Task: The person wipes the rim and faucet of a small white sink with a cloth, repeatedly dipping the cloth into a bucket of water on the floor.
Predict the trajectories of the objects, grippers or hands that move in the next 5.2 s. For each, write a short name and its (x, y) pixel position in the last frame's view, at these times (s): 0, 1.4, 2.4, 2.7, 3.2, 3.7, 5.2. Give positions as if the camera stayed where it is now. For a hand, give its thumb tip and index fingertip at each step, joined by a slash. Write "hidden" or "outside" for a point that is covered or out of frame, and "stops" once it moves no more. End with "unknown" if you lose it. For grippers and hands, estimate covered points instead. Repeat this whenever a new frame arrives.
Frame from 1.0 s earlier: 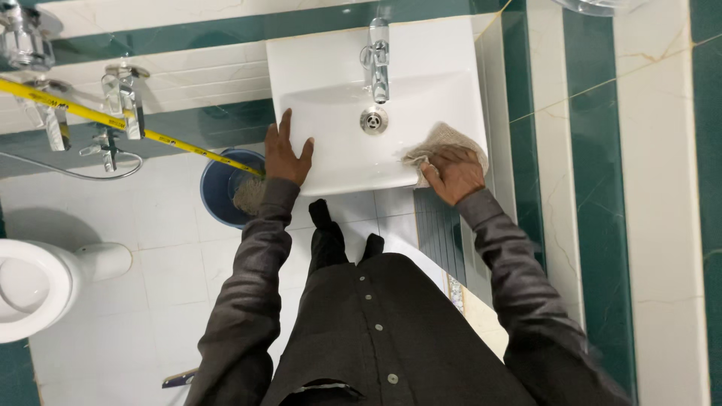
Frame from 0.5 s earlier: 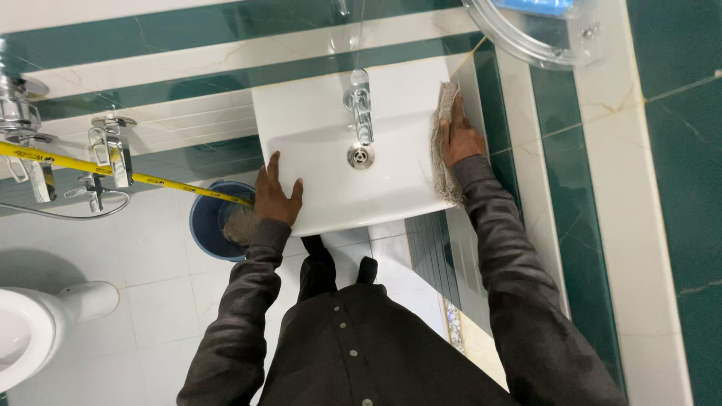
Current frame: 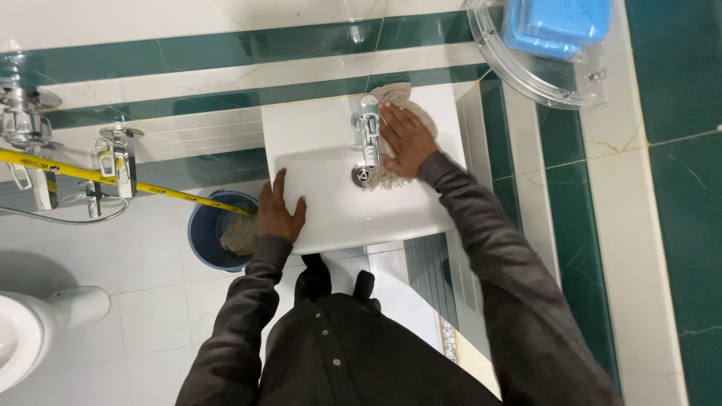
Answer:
beige cleaning cloth: (397, 126) (441, 196) (433, 213) (394, 211) (364, 220) (336, 220) (270, 177)
left hand: (302, 201)/(282, 169) (305, 195)/(283, 162) (310, 195)/(292, 162) (308, 190)/(291, 156) (304, 187)/(280, 153) (304, 187)/(281, 155) (207, 209)/(217, 206)
right hand: (384, 149)/(380, 113) (450, 199)/(451, 189) (456, 207)/(454, 199) (396, 212)/(397, 208) (384, 213)/(385, 208) (340, 221)/(339, 215) (243, 202)/(254, 171)

